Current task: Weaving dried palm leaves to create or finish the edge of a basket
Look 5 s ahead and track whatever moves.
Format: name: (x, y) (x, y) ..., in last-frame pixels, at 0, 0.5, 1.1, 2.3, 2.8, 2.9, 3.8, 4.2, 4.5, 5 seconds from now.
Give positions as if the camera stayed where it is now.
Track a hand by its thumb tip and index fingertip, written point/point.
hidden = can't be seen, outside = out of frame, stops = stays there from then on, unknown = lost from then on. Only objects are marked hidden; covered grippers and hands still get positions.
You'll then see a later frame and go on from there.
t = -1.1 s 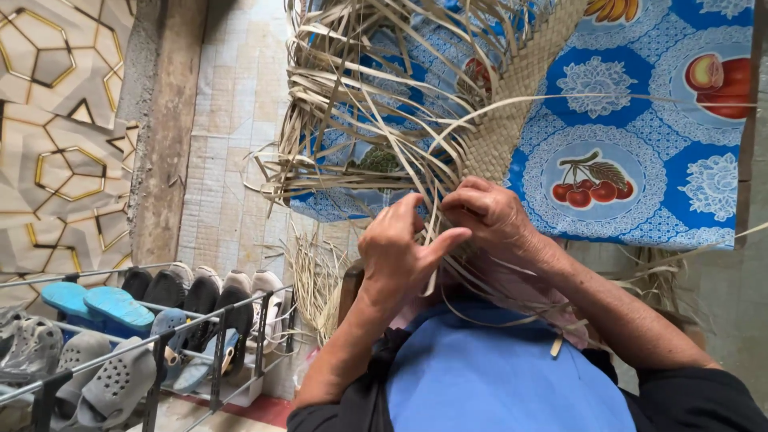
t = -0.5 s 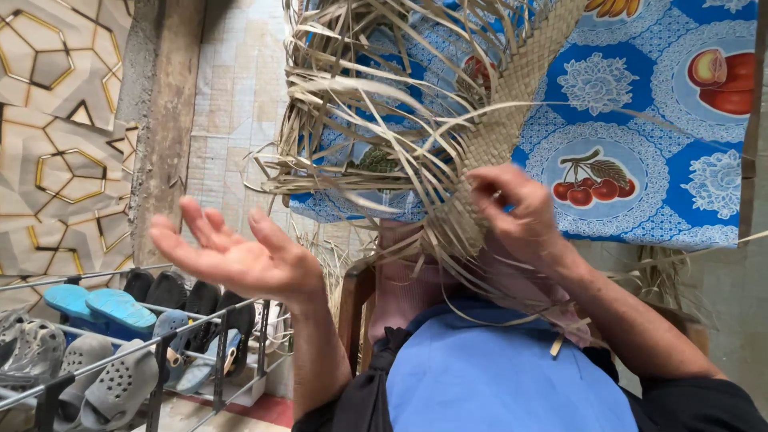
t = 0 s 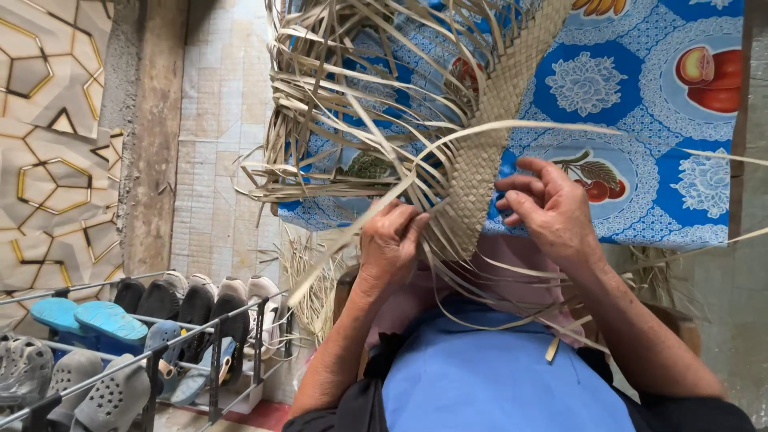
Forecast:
woven palm leaf basket piece with loose strips: (485, 130) (476, 129) (486, 128) (479, 139) (478, 138) (479, 139) (473, 137) stops
left hand: (431, 216)/(418, 224) (426, 225)/(423, 232) (435, 231)/(434, 230) (436, 237)/(439, 236) (439, 237)/(443, 234) (437, 238)/(441, 234) (429, 239)/(428, 241) stops
right hand: (510, 194)/(516, 163) (472, 191)/(467, 188) (468, 188)/(472, 196) (501, 199)/(501, 193) (436, 226)/(429, 231) (462, 207)/(456, 209) (529, 188)/(540, 175) (465, 201)/(461, 204) (459, 226)/(449, 205) (441, 226)/(447, 208)

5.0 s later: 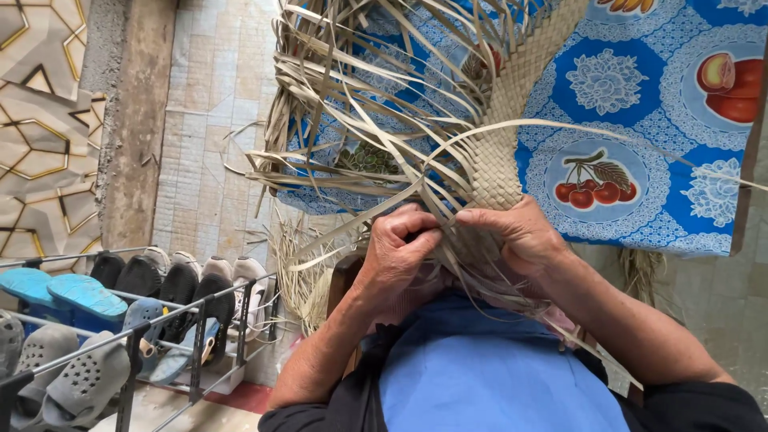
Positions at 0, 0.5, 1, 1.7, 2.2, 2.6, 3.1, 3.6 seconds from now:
left hand: (443, 234)/(444, 234) (457, 228)/(454, 215) (447, 228)/(443, 229) (447, 222)/(454, 220) (452, 222)/(456, 223) (453, 218)/(454, 220) stops
right hand: (454, 218)/(460, 200) (452, 216)/(462, 195) (462, 212)/(473, 202) (458, 248)/(462, 245) (483, 246)/(478, 253) (477, 250)/(471, 250) (478, 217)/(459, 207) (454, 209)/(452, 207)

